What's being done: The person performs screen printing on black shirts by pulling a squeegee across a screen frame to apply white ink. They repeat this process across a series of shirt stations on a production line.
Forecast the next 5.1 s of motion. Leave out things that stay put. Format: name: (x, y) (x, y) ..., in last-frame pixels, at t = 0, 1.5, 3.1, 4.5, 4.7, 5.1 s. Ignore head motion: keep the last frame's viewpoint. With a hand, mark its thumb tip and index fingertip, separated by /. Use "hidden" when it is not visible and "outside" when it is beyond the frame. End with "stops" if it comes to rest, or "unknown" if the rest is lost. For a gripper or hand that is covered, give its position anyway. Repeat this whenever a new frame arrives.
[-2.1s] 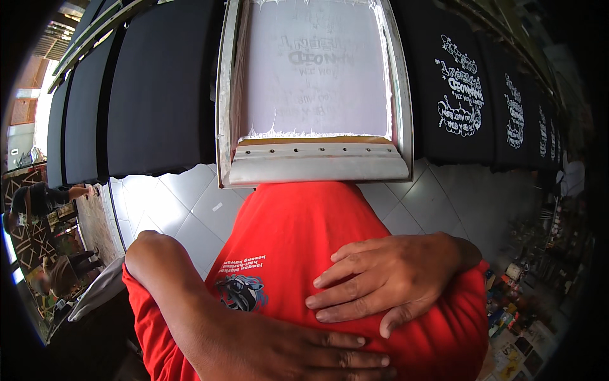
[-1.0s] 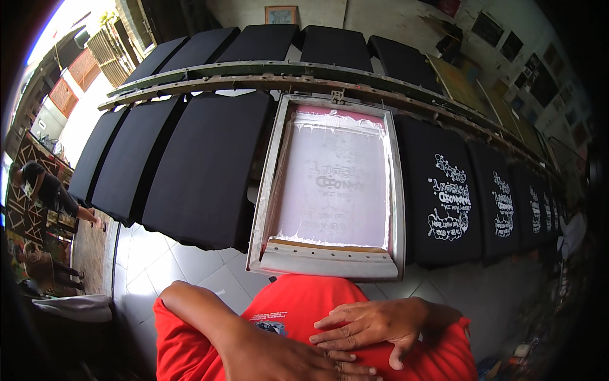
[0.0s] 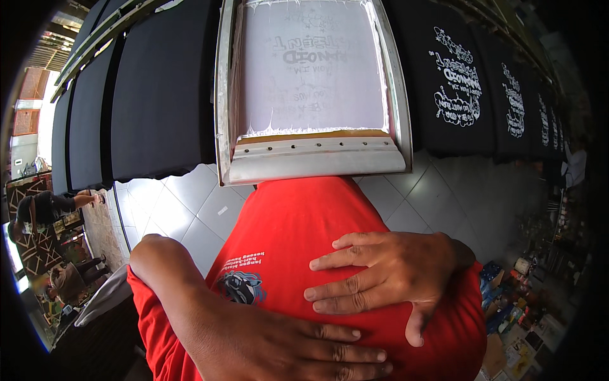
metal-handled squeegee: (317, 155) (311, 139) (318, 155) stops
left hand: outside (253, 161)/(248, 141) (267, 219)/(265, 219) (324, 251)/(313, 252) (328, 259)/(318, 258) outside
right hand: (419, 351)/(320, 301) (376, 153)/(375, 133) (359, 213)/(367, 204) (361, 241)/(369, 238) (363, 247)/(369, 245) (366, 248)/(372, 247)

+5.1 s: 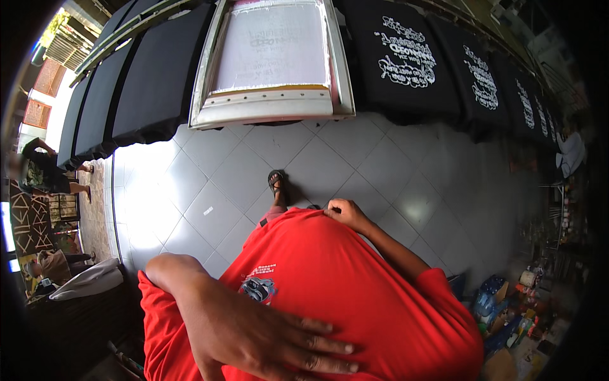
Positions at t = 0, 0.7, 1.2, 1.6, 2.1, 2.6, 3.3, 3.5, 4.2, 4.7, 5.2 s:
aluminium screen printing frame: (273, 48) (273, 48) (273, 48) (273, 48) (273, 48) (276, 54) (277, 59) (281, 59) (274, 60) stops
metal-handled squeegee: (268, 105) (268, 105) (268, 105) (268, 105) (268, 105) (268, 105) (268, 105) (262, 109) (264, 81) outside (272, 32)
right hand: (324, 212)/(332, 214) (322, 218)/(331, 220) (328, 216)/(323, 212) (331, 330)/(304, 332) (358, 147)/(364, 134) (355, 104)/(353, 107) (331, 114)/(340, 96) (322, 128)/(318, 110) (319, 87)/(320, 77) outside (319, 33)/(316, 25)

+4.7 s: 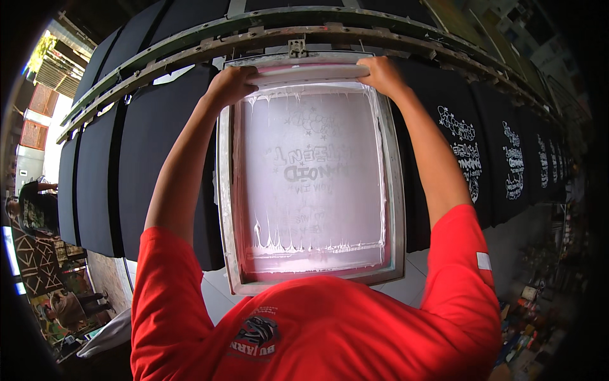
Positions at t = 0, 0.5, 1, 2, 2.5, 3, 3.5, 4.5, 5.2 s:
metal-handled squeegee: (309, 72) (314, 150) (319, 252) (313, 156) (311, 110) (314, 285) (317, 258) (306, 100) (307, 131)
left hand: (254, 90)/(256, 76) (256, 165)/(255, 153) (259, 261)/(257, 252) (251, 165)/(255, 159) (246, 124)/(245, 113) (259, 289)/(260, 281) (254, 265)/(256, 257) (249, 115)/(249, 101) (249, 145)/(245, 135)
right hand: (360, 79)/(360, 70) (374, 152)/(371, 140) (377, 249)/(378, 237) (376, 156)/(366, 144) (369, 120)/(374, 110) (375, 280)/(372, 270) (381, 256)/(376, 245) (358, 106)/(357, 92) (365, 134)/(365, 124)

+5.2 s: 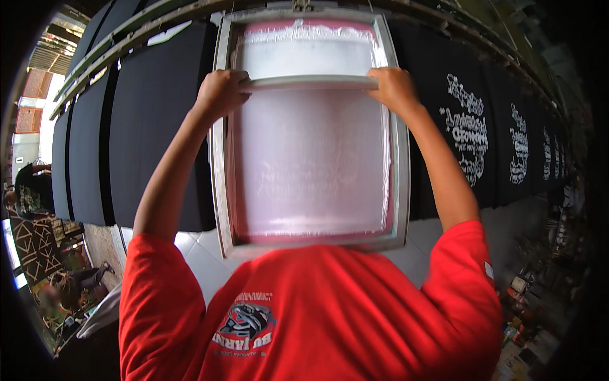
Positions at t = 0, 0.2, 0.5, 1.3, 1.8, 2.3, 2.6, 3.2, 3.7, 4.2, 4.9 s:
metal-handled squeegee: (309, 83) (315, 192) (315, 213) (310, 171) (307, 38) (316, 214) (315, 243) (314, 122) (307, 23) (321, 162) (317, 225)
left hand: (246, 96)/(242, 86) (249, 207)/(250, 194) (250, 225)/(249, 216) (246, 180)/(249, 167) (250, 48)/(249, 37) (246, 227)/(246, 215) (253, 253)/(257, 244) (247, 134)/(253, 116) (248, 36)/(249, 25) (245, 178)/(246, 167) (269, 249)/(264, 230)
right hand: (371, 90)/(371, 80) (386, 194)/(377, 182) (377, 220)/(380, 209) (379, 171)/(373, 162) (364, 50)/(367, 40) (387, 222)/(386, 206) (382, 245)/(376, 237) (386, 128)/(376, 111) (366, 34)/(370, 26) (393, 174)/(393, 158) (366, 241)/(374, 226)

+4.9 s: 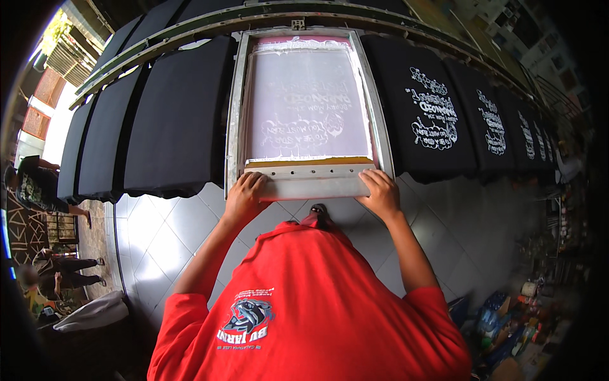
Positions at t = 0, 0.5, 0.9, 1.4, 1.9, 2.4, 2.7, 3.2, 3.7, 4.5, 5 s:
aluminium screen printing frame: (307, 110) (306, 108) (305, 109) (304, 109) (218, 115) (179, 133) (184, 128) (186, 121) (191, 122) stops
metal-handled squeegee: (312, 180) (308, 182) (308, 183) (309, 183) (212, 199) (172, 207) (175, 203) (176, 194) (182, 195) (178, 197) (170, 196)
left hand: (269, 200)/(266, 177) (225, 171)/(230, 178) (222, 170)/(230, 180) (221, 170)/(226, 176) (142, 187)/(146, 195) (121, 196)/(125, 205) (124, 189)/(129, 197) (125, 182)/(131, 191) (129, 183)/(134, 192) (125, 189)/(131, 192) (127, 189)/(132, 189)
right hand: (358, 194)/(362, 174) (390, 167)/(386, 175) (389, 164)/(389, 170) (396, 153)/(392, 166) (301, 162)/(301, 175) (225, 176)/(233, 187) (236, 177)/(244, 188) (240, 167)/(248, 180) (247, 167)/(256, 179) (242, 186)/(253, 182) (199, 215)/(191, 195)

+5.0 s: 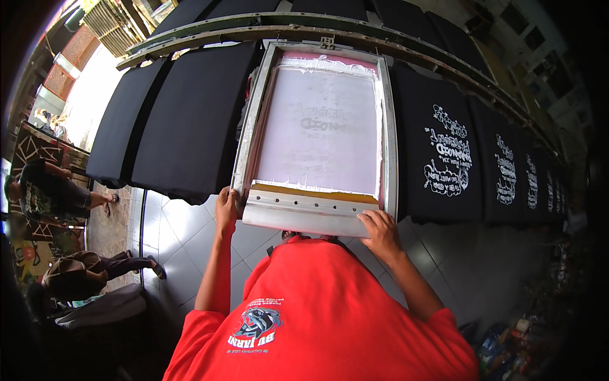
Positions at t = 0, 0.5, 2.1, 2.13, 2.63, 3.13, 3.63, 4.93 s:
metal-handled squeegee: (309, 211) (311, 197) (322, 162) (322, 173) (314, 212) (314, 216) (314, 216) (331, 110)
left hand: (232, 189)/(237, 190) (234, 190)/(239, 190) (266, 155)/(268, 145) (264, 166)/(267, 155) (264, 218)/(269, 203) (232, 195)/(227, 192) (236, 190)/(236, 199) (273, 111)/(275, 103)
right hand: (360, 236)/(361, 216) (368, 215)/(370, 197) (382, 171)/(383, 158) (382, 182)/(382, 167) (369, 229)/(371, 213) (401, 219)/(404, 213) (396, 214)/(395, 212) (385, 126)/(386, 116)

